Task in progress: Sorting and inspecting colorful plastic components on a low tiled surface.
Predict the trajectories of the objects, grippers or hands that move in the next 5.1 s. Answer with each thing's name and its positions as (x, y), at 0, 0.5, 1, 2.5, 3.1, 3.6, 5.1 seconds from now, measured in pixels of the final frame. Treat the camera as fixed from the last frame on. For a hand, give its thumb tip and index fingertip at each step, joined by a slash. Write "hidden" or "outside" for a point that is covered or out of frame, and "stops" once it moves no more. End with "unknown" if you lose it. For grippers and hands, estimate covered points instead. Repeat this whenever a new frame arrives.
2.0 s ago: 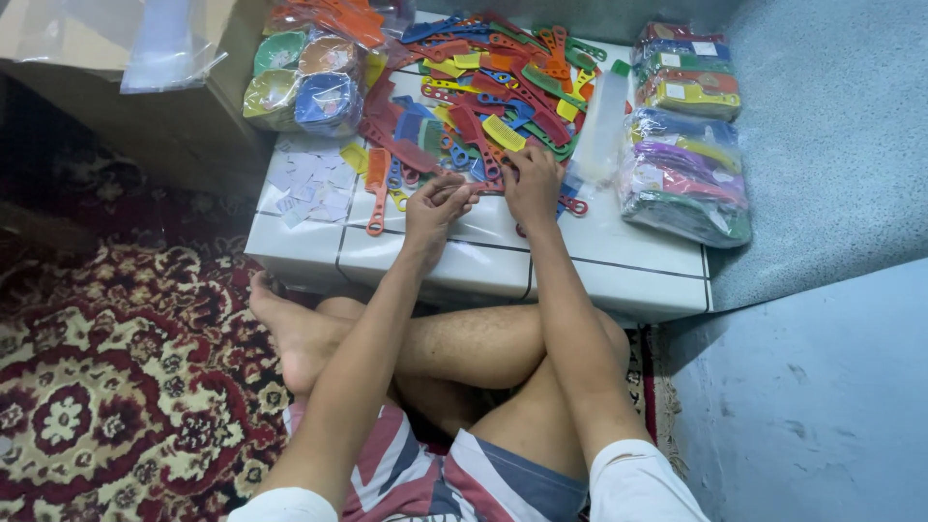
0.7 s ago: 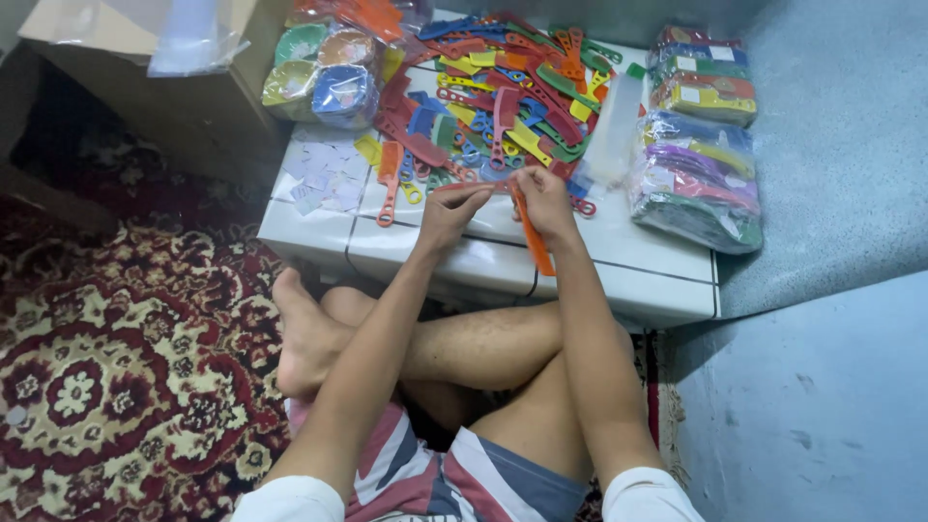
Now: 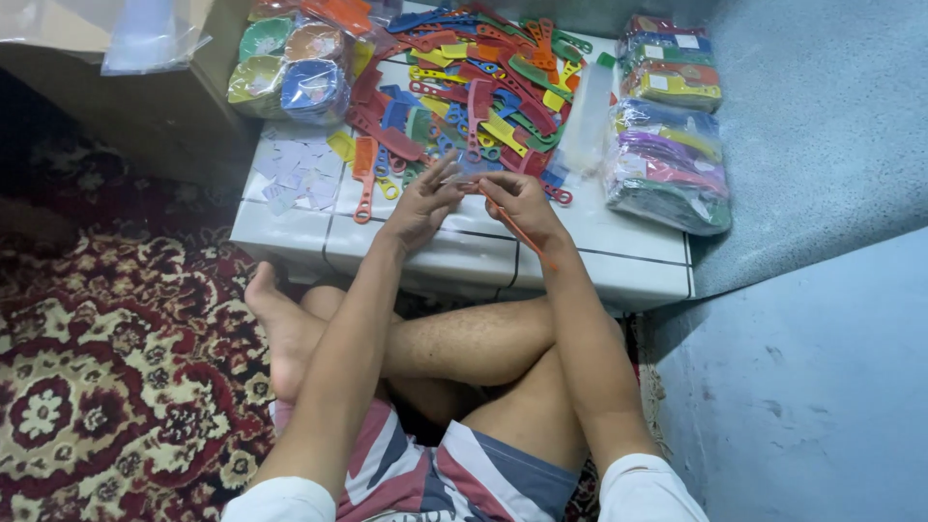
orange plastic comb: (515, 229) (507, 226) (492, 208) (472, 184) (465, 192) (472, 190) (442, 160)
clear plastic sleeve: (461, 171) (429, 156) (421, 152) (400, 155) (398, 155) (398, 148) (427, 143)
left hand: (463, 194)/(455, 152) (439, 166)/(445, 161) (450, 179)/(457, 160) (442, 172)/(439, 170) (458, 182)/(453, 174) (452, 179)/(451, 168) (457, 174)/(456, 169)
right hand: (479, 183)/(473, 174) (490, 169)/(494, 150) (484, 181)/(507, 139) (481, 185)/(466, 159) (453, 200)/(463, 170) (479, 212)/(479, 198) (465, 192)/(468, 174)

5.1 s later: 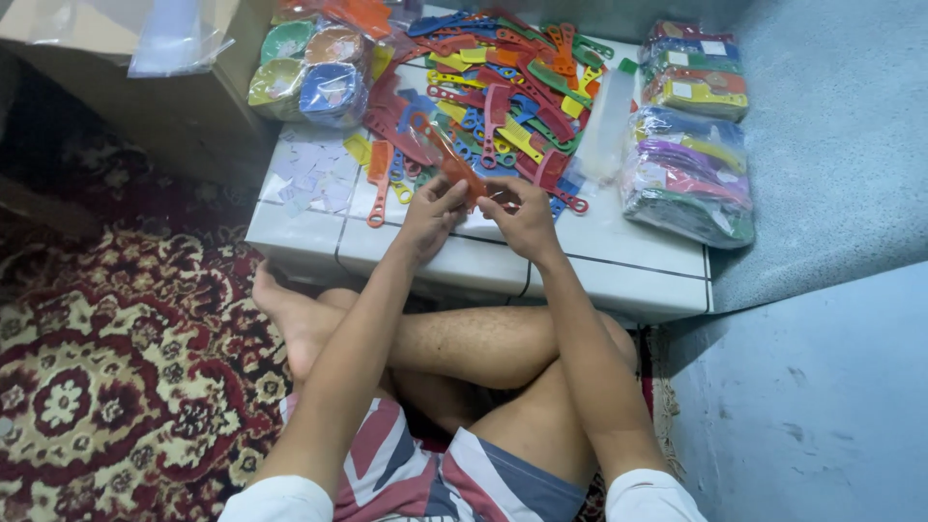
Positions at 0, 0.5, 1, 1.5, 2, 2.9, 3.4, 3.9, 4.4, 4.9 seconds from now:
orange plastic comb: (454, 167) (446, 159) (451, 154) (456, 155) (453, 167) (440, 157) (444, 158) (493, 117) outside (345, 33)
clear plastic sleeve: (439, 149) (435, 143) (444, 145) (449, 144) (444, 158) (433, 151) (436, 152) (490, 108) outside (343, 28)
left hand: (469, 181)/(468, 176) (468, 183)/(468, 177) (448, 176)/(456, 174) (457, 179)/(459, 167) (449, 175)/(458, 171) (468, 187)/(470, 185) (476, 189)/(471, 184) (461, 185)/(465, 167) (455, 178)/(463, 163) (453, 173)/(465, 161)
right hand: (476, 200)/(480, 181) (480, 190)/(477, 171) (467, 192)/(471, 176) (474, 189)/(474, 160) (481, 183)/(473, 162) (476, 185)/(481, 180) (475, 189)/(475, 180) (503, 156)/(508, 145) outside (585, 163)/(597, 138)

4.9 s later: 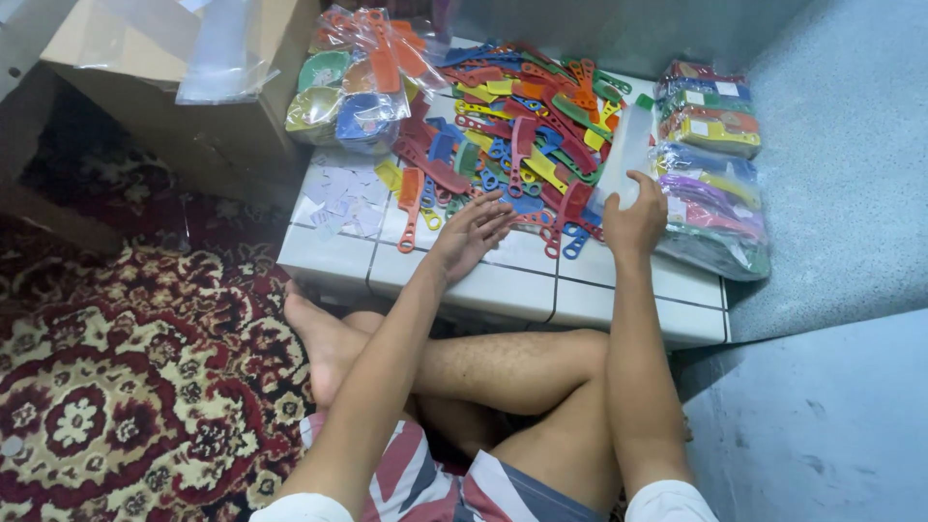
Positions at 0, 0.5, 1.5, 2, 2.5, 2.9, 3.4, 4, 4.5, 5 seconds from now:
orange plastic comb: hidden hidden hidden hidden hidden (581, 194) (540, 275) (561, 273) (590, 270) (541, 250)
clear plastic sleeve: hidden hidden (508, 201) (489, 234) (463, 183) (476, 183) (502, 191) (511, 204) (525, 214) (506, 207)
left hand: (490, 205)/(500, 192) (491, 208)/(501, 195) (483, 208)/(485, 198) (489, 214)/(484, 197) (488, 217)/(484, 206) (491, 211)/(487, 208) (492, 212)/(486, 202) (497, 216)/(490, 184) (499, 222)/(501, 211) (495, 209)/(490, 209)
right hand: (615, 198)/(627, 175) (615, 211)/(614, 197) (516, 199)/(517, 187) (492, 218)/(486, 197) (542, 189)/(543, 175) (643, 180)/(661, 174) (522, 220)/(523, 176) (539, 203)/(536, 203) (557, 205)/(554, 198) (541, 201)/(557, 173)

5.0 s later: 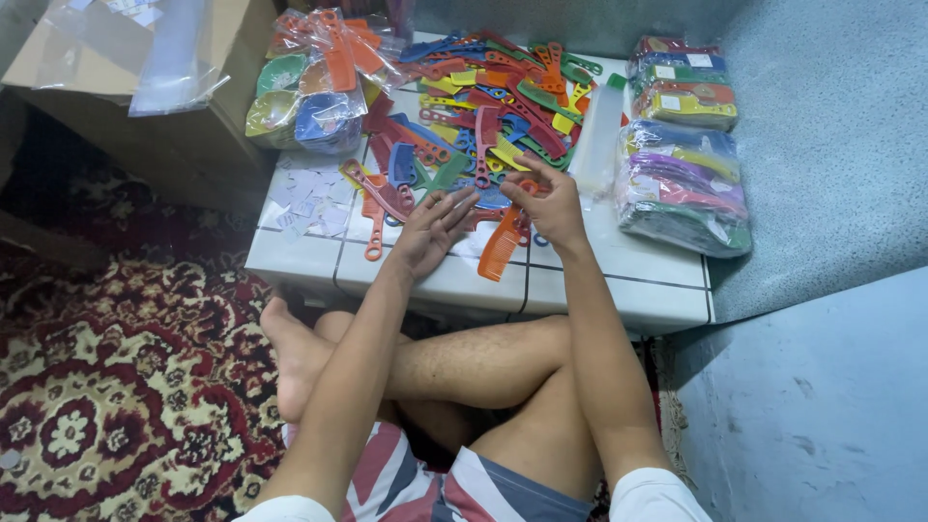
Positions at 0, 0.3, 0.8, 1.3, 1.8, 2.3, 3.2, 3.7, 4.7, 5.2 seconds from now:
orange plastic comb: (505, 236) (507, 210) (499, 207) (498, 215) (488, 239) (493, 248) (479, 246) (474, 244) (466, 211) (468, 202)
clear plastic sleeve: (464, 196) (453, 181) (460, 172) (451, 183) (449, 178) (446, 178) (439, 176) (434, 172) (441, 174) (446, 165)
right hand: (499, 187)/(515, 157) (511, 174)/(531, 149) (477, 198)/(492, 149) (479, 204)/(476, 202) (469, 221)/(472, 232) (470, 225)/(473, 233) (465, 245)/(465, 227) (465, 248)/(463, 247) (464, 221)/(472, 204) (467, 209)/(474, 193)

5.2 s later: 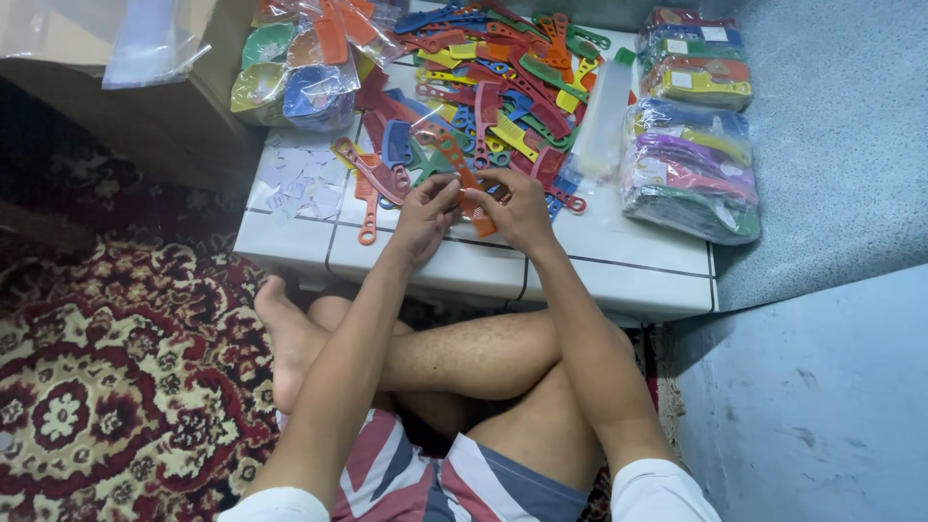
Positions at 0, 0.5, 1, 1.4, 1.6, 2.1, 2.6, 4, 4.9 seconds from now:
orange plastic comb: (465, 184) (470, 180) (490, 160) (484, 151) (492, 161) (498, 158) (496, 152) (485, 145) (477, 141)
clear plastic sleeve: (442, 145) (455, 141) (501, 127) (491, 110) (505, 129) (509, 132) (510, 133) (488, 139) (475, 141)
left hand: (456, 183)/(459, 177) (463, 184)/(459, 174) (485, 207)/(474, 178) (478, 204)/(466, 175) (482, 207)/(471, 184) (480, 204)/(470, 182) (474, 201)/(464, 176) (463, 193)/(461, 174) (461, 188)/(453, 168)
right hand: (464, 192)/(472, 175) (473, 186)/(476, 167) (492, 169)/(497, 166) (473, 187)/(480, 182) (487, 174)/(499, 156) (484, 171)/(493, 162) (477, 172)/(486, 167) (463, 187)/(461, 192) (466, 188)/(469, 190)

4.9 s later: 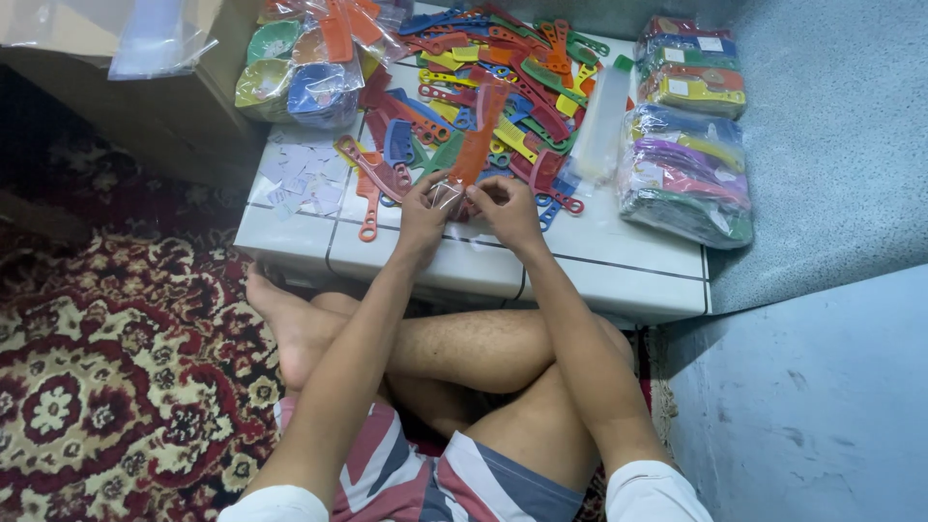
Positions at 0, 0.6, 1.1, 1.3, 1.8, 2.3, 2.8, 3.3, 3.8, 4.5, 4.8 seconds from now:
orange plastic comb: (477, 142) (470, 134) (474, 115) (466, 42) (318, 18) stops
clear plastic sleeve: (476, 142) (469, 127) (472, 106) (463, 34) (323, 19) stops
clear plastic sleeve: hidden hidden hidden hidden hidden hidden (591, 136) (449, 161) (431, 167) (412, 152) (434, 162)
orange plastic comb: (413, 117) (413, 117) (413, 117) (413, 117) (413, 117) (413, 117) (413, 117) (413, 117) (413, 117) (411, 117) (453, 117)
left hand: (461, 188)/(453, 168) (477, 199)/(470, 180) (481, 199)/(472, 183) (491, 213)/(480, 195) (480, 213)/(481, 205) (475, 208)/(478, 201) (478, 205)/(481, 201) (465, 185)/(468, 180) (451, 191)/(435, 178) (449, 185)/(447, 174) (449, 184)/(444, 168)
right hand: (466, 188)/(469, 190) (489, 180)/(488, 173) (485, 160)/(492, 143) (474, 100)/(482, 76) (444, 57)/(464, 32) (586, 183)/(594, 150) (594, 162)/(595, 160) (474, 192)/(466, 190) (476, 177)/(473, 153) (439, 138)/(436, 125) (463, 129)/(456, 110)

